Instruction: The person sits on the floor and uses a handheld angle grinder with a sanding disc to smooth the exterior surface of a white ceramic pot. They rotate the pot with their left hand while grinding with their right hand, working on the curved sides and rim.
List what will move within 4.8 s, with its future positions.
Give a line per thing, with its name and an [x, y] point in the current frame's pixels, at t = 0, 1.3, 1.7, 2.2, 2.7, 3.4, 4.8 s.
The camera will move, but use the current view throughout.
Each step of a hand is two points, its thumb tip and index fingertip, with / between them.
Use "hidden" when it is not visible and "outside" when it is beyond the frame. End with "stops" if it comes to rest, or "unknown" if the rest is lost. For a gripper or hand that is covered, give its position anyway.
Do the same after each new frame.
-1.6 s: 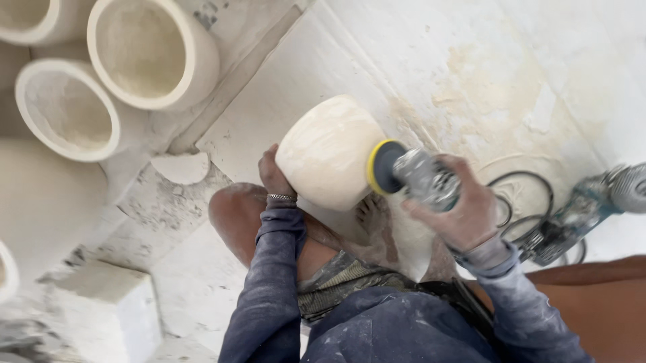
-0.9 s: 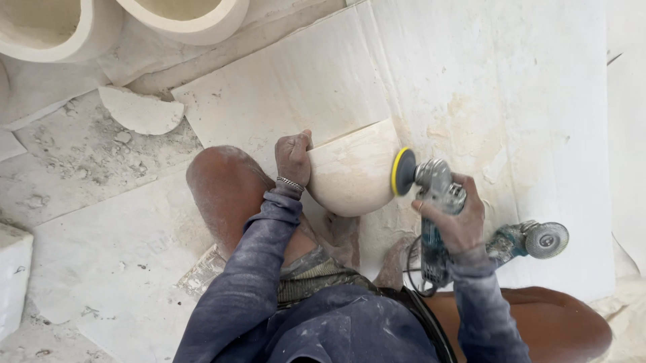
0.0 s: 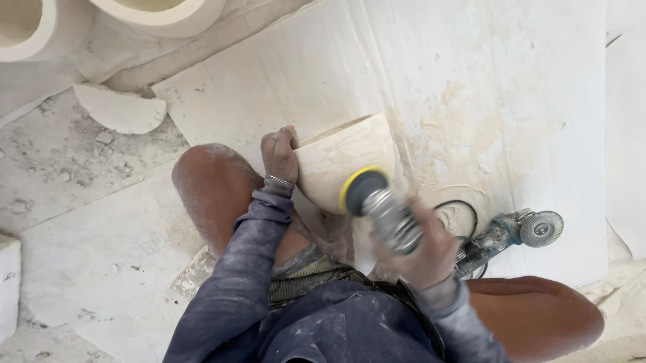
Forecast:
small white ceramic pot: [345, 161] [344, 162] [360, 152] [344, 161] [331, 150] [322, 145] [363, 135]
angle grinder with yellow sanding disc: [394, 220] [405, 209] [380, 229] [422, 201] [431, 195] [405, 204] [384, 225]
left hand: [291, 128]/[297, 151] [293, 127]/[297, 151] [305, 122]/[307, 146] [295, 123]/[299, 147] [282, 107]/[282, 129] [274, 100]/[278, 119] [320, 99]/[315, 114]
right hand: [375, 231]/[406, 199] [388, 223]/[423, 190] [359, 243]/[393, 200] [397, 210]/[440, 183] [407, 207]/[450, 177] [383, 215]/[416, 182] [357, 244]/[391, 202]

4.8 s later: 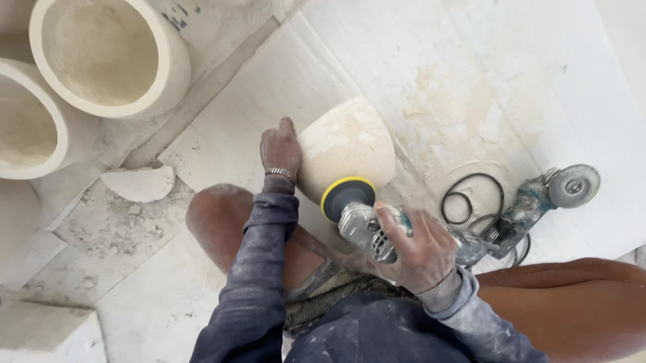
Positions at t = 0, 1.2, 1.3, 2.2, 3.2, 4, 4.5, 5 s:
small white ceramic pot: [344, 147] [333, 181] [333, 177] [331, 181] stops
angle grinder with yellow sanding disc: [378, 230] [421, 187] [395, 218] [398, 225] [426, 187] [408, 182] [430, 169] [404, 175]
left hand: [293, 128]/[294, 142] [280, 165]/[293, 185] [281, 164]/[295, 182] [275, 161]/[289, 182] [277, 160]/[294, 181] [277, 156]/[295, 177] [275, 156]/[294, 177] [273, 156]/[288, 180]
right hand: [360, 255]/[377, 207] [391, 214]/[422, 170] [374, 239]/[399, 198] [380, 243]/[407, 204] [389, 193]/[422, 154] [378, 212]/[411, 161] [400, 174]/[430, 139] [386, 192]/[411, 151]

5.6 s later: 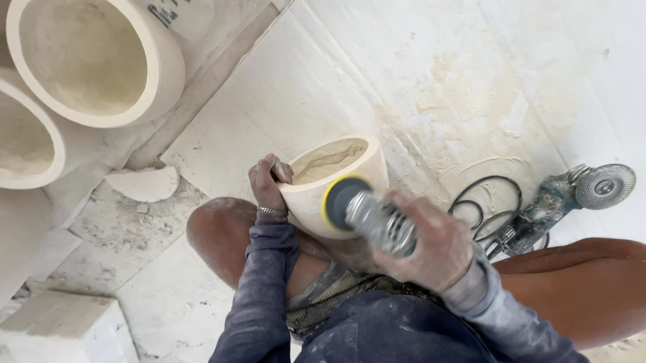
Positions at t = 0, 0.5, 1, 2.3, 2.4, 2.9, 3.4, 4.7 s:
angle grinder with yellow sanding disc: [382, 223] [406, 191] [436, 172] [433, 182] [433, 176] [417, 193] [385, 221] [422, 192]
right hand: [367, 253]/[385, 200] [388, 224]/[414, 169] [408, 178]/[430, 139] [400, 198]/[429, 154] [400, 189]/[428, 148] [399, 214]/[424, 169] [370, 249]/[392, 198] [396, 216]/[433, 169]

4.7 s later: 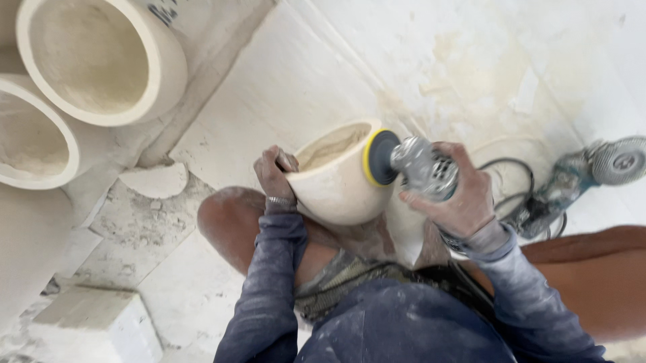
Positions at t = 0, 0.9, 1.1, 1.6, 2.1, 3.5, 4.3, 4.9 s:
small white ceramic pot: [338, 172] [351, 165] [344, 171] [332, 169] [326, 170] [327, 169] [339, 162] [341, 203]
angle grinder with yellow sanding disc: [426, 169] [399, 230] [447, 179] [399, 221] [395, 215] [377, 209] [359, 214] [508, 254]
left hand: [276, 146]/[290, 169] [280, 149]/[294, 169] [277, 149]/[289, 171] [268, 145]/[279, 168] [262, 146]/[268, 170] [264, 151]/[269, 176] [275, 147]/[286, 172] [365, 200]/[353, 160]
right hand: [401, 196]/[437, 146] [389, 245]/[406, 211] [425, 199]/[461, 158] [392, 241]/[410, 202] [382, 234]/[396, 194] [368, 231]/[378, 188] [350, 245]/[362, 192] [526, 235]/[537, 219]

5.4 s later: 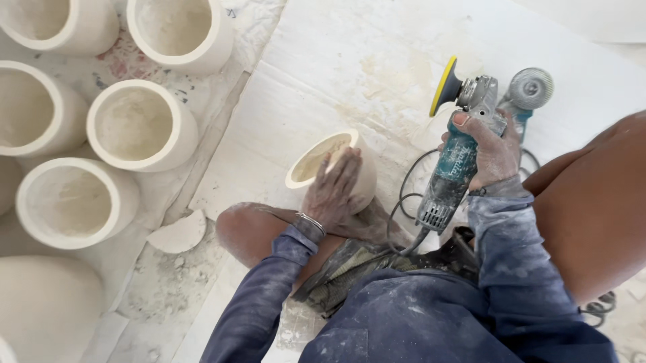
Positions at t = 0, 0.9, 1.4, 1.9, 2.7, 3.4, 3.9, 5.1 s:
small white ceramic pot: [331, 169] [332, 169] [311, 174] [315, 175] [309, 179] [313, 173] [313, 172] [309, 167]
angle grinder with yellow sanding disc: [461, 151] [469, 115] [386, 121] [365, 191] [365, 159] [370, 163] [378, 141] [383, 140]
left hand: [362, 191]/[362, 156] [314, 144]/[304, 172] [255, 167]/[274, 184] [265, 173]/[282, 190] [258, 178]/[272, 193] [262, 172]/[278, 189] [261, 169]/[275, 186] [256, 165]/[265, 184]
right hand: [453, 112]/[495, 96] [449, 91]/[467, 81] [374, 145]/[385, 98] [365, 211]/[360, 170] [360, 184]/[363, 145] [366, 191]/[371, 150] [370, 164]/[377, 124] [367, 145]/[370, 127]

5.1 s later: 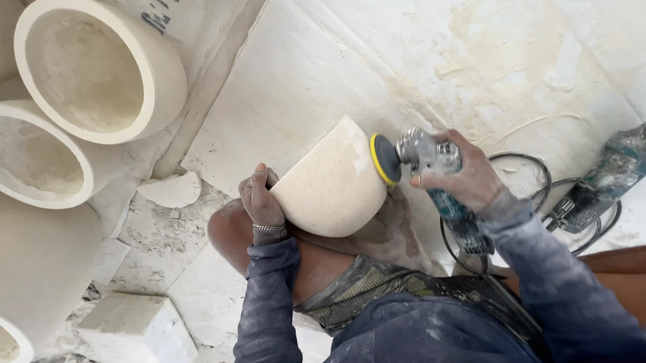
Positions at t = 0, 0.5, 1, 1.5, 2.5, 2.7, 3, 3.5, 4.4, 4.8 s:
small white ceramic pot: [330, 179] [326, 177] [327, 178] [332, 180] [338, 177] [341, 174] [349, 167] [351, 164] [342, 169] [339, 155]
angle grinder with yellow sanding disc: [439, 176] [396, 205] [397, 206] [443, 170] [422, 203] [450, 181] [392, 241] [399, 230] [452, 174] [406, 217]
left hand: [261, 167]/[269, 195] [258, 169]/[271, 192] [260, 168]/[276, 189] [262, 166]/[278, 189] [274, 154]/[294, 175] [277, 152]/[295, 173] [280, 149]/[297, 172] [285, 144]/[303, 165] [274, 141]/[288, 166] [269, 130]/[281, 151]
right hand: [414, 183]/[427, 142] [389, 213]/[401, 179] [379, 241]/[404, 187] [407, 183]/[428, 140] [401, 226]/[426, 176] [418, 189]/[462, 141] [384, 257]/[396, 213] [381, 256]/[408, 211] [426, 195]/[464, 145] [384, 243]/[410, 195]

